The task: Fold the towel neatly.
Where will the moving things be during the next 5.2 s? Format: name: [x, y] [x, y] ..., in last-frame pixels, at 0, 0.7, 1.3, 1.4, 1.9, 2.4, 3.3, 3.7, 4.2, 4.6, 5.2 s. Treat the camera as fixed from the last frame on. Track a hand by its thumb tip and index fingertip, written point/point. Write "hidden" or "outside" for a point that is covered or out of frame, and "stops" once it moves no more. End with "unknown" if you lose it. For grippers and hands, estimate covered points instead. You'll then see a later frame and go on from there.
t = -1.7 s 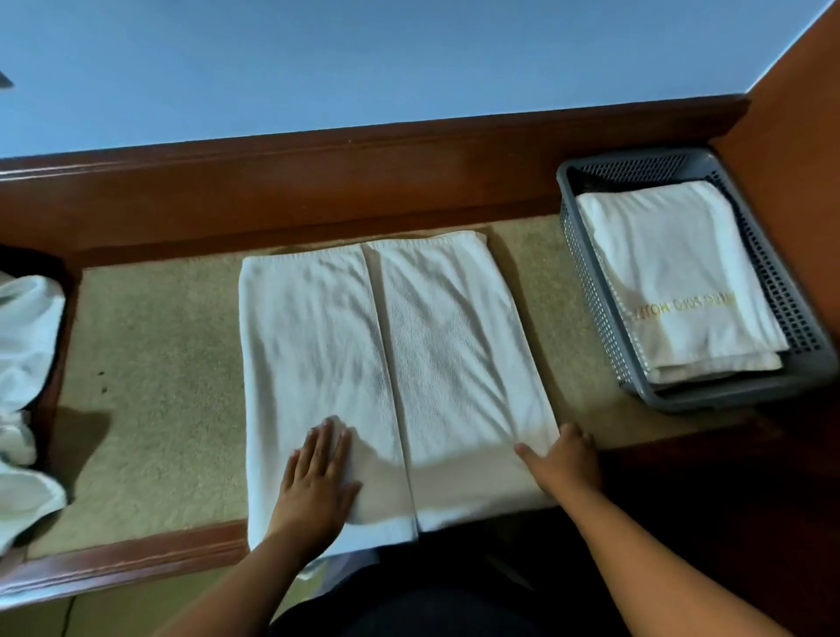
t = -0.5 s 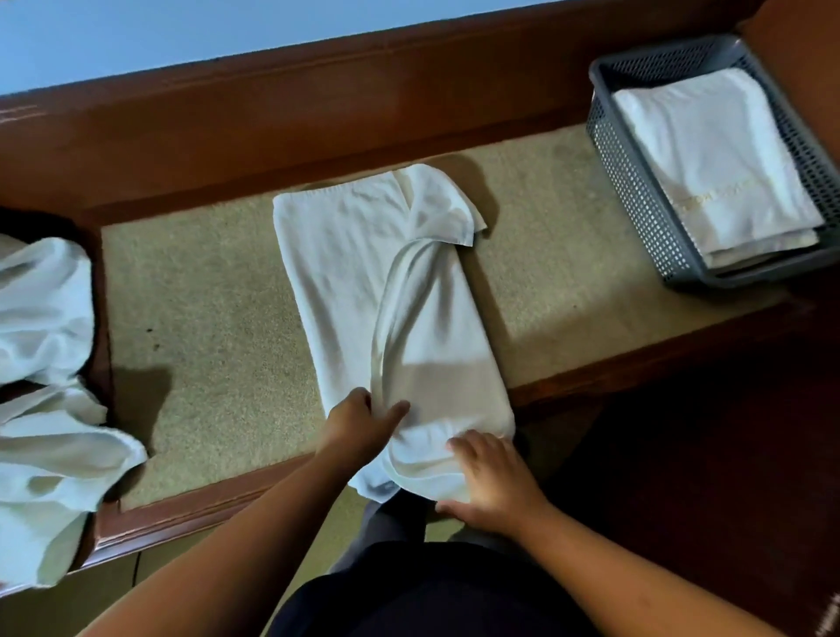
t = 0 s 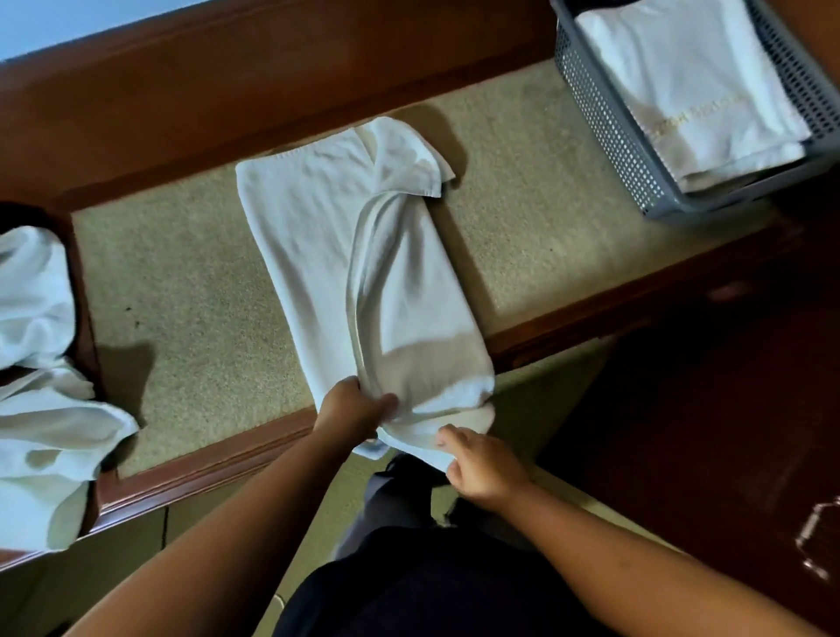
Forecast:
white hotel towel with gold lettering: [367, 289] [375, 302] [362, 287] [361, 286] [366, 271] [356, 272] [353, 278] [361, 295] [369, 300] [386, 344] [404, 388]
left hand: [392, 400]/[376, 403] [382, 449]/[382, 456] [382, 331]/[354, 295] [371, 305]/[355, 272] [344, 173]/[340, 166] [290, 166]/[290, 185] [317, 292]/[319, 307] [358, 357]/[348, 368] [397, 432]/[344, 446] [414, 463]/[396, 468] [424, 558]/[422, 555]
right hand: [455, 462]/[440, 439] [468, 472]/[454, 437] [445, 383]/[422, 341] [442, 372]/[422, 329] [411, 291]/[404, 247] [340, 196]/[322, 157] [394, 305]/[380, 265] [434, 371]/[424, 324] [453, 402]/[483, 397] [458, 419]/[463, 415] [506, 487]/[517, 491]

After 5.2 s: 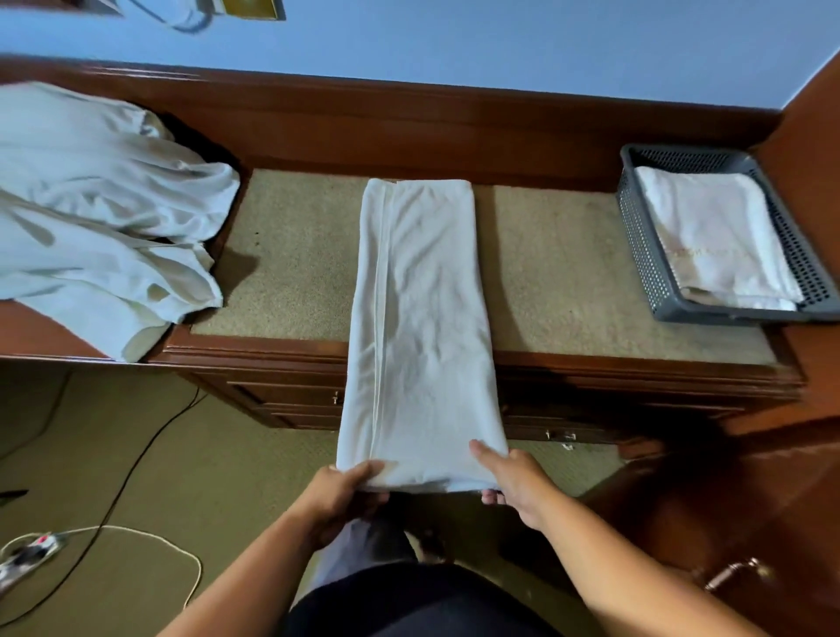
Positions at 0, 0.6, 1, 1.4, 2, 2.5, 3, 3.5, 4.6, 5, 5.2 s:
white hotel towel with gold lettering: [423, 335] [419, 358] [422, 253] [413, 176] [405, 177] [413, 184] [415, 199] [402, 21] [394, 203] [396, 190] [402, 161]
left hand: [381, 471]/[379, 478] [382, 468]/[384, 469] [377, 317]/[391, 317] [379, 196]/[384, 203] [383, 186]/[383, 198] [393, 185]/[400, 192] [388, 206]/[359, 191] [365, 91]/[364, 82] [340, 289]/[335, 288] [365, 245]/[359, 267] [363, 231]/[370, 239]
right hand: [469, 441]/[475, 460] [495, 438]/[489, 452] [507, 298]/[498, 305] [495, 185]/[480, 196] [472, 184]/[460, 195] [469, 189]/[453, 196] [451, 200]/[479, 200] [475, 100]/[475, 81] [446, 294]/[453, 295] [433, 271]/[437, 275] [447, 232]/[442, 239]

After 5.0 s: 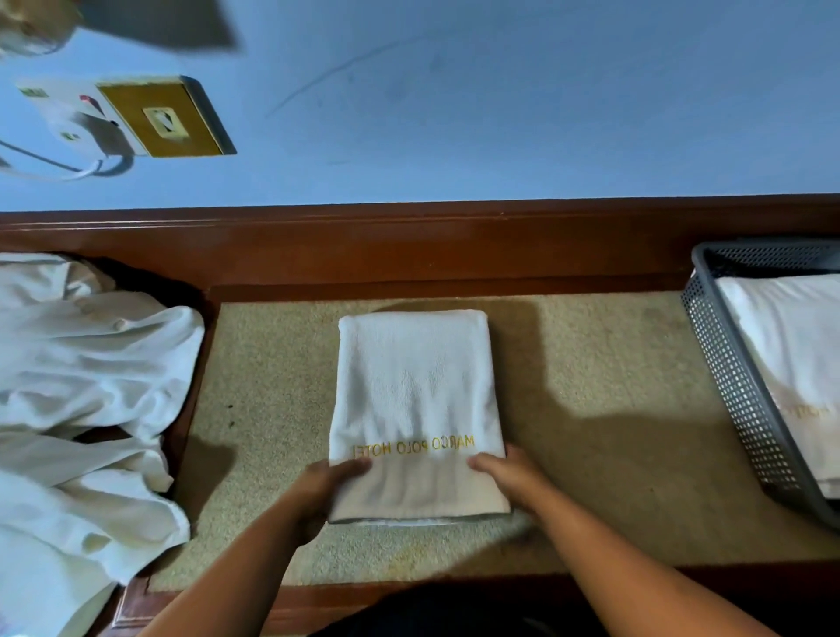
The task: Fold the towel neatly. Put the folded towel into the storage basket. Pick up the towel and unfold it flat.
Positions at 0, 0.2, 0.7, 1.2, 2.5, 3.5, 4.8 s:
white hotel towel with gold lettering: [417, 414] [425, 415] [683, 408] outside outside outside outside
white hotel towel with gold lettering: [76, 394] [76, 394] [76, 394] [76, 394] [76, 394] [76, 394] outside
left hand: [376, 467]/[369, 470] [373, 457]/[382, 445] [611, 394]/[589, 387] outside [801, 468]/[792, 437] outside outside
right hand: [469, 464]/[472, 456] [492, 447]/[481, 437] [768, 402]/[729, 369] outside outside outside/[306, 617] outside

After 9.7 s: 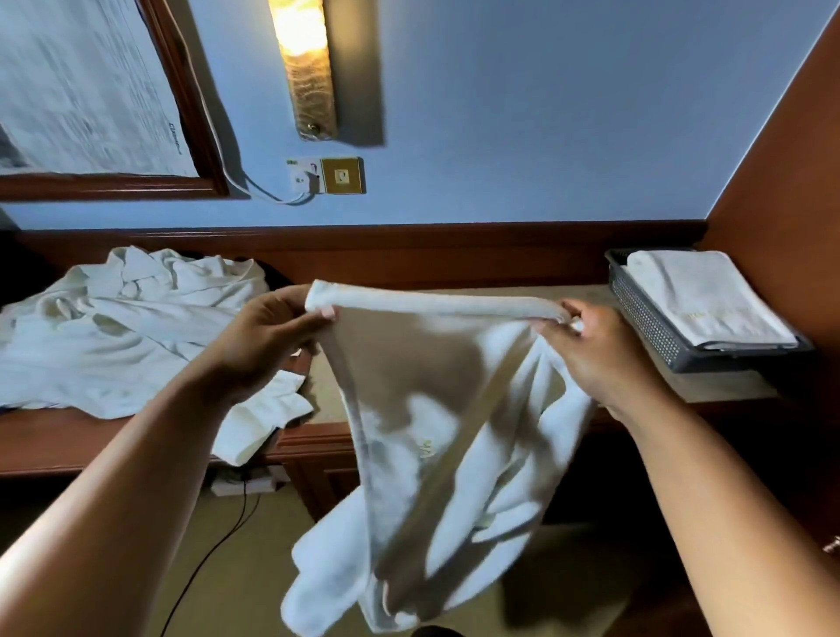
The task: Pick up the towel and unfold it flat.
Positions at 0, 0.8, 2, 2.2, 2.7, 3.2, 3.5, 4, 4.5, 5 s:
white hotel towel with gold lettering: [440, 440] [452, 460] [423, 460] [421, 461] [392, 468] [392, 446] [405, 463] [414, 465] [447, 460] [400, 471]
left hand: [335, 305]/[343, 310] [447, 344]/[449, 349] [414, 359]/[420, 350] [424, 359]/[411, 365] [441, 334]/[426, 340] [398, 279]/[381, 286] [394, 307]/[397, 296] [424, 301]/[438, 292] [450, 355]/[451, 372] [447, 340]/[447, 357]
right hand: [532, 321]/[542, 334] [475, 306]/[501, 312] [426, 352]/[432, 345] [436, 358]/[438, 349] [413, 388]/[429, 376] [462, 439]/[461, 446] [451, 381]/[460, 375] [453, 354]/[450, 366] [499, 338]/[482, 330] [479, 339]/[483, 335]

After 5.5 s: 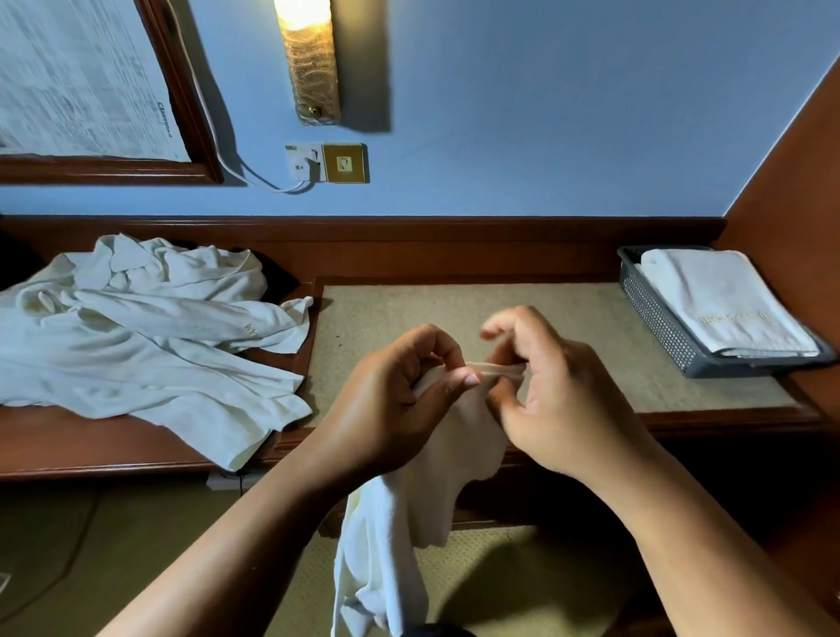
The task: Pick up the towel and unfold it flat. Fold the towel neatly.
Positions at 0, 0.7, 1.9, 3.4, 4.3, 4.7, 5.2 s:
white hotel towel with gold lettering: [407, 499] [486, 469] [432, 509] [423, 504] [484, 406] [499, 323] [487, 354]
left hand: [479, 374]/[460, 380] [446, 494]/[448, 459] [327, 506]/[326, 508] [260, 519]/[275, 512] [318, 320]/[315, 301] [364, 218]/[361, 217] [369, 416]/[347, 403]
right hand: [496, 377]/[483, 351] [525, 341]/[517, 354] [465, 407]/[471, 396] [546, 379]/[554, 379] [684, 320]/[695, 321] [616, 209]/[621, 210] [504, 347]/[498, 335]

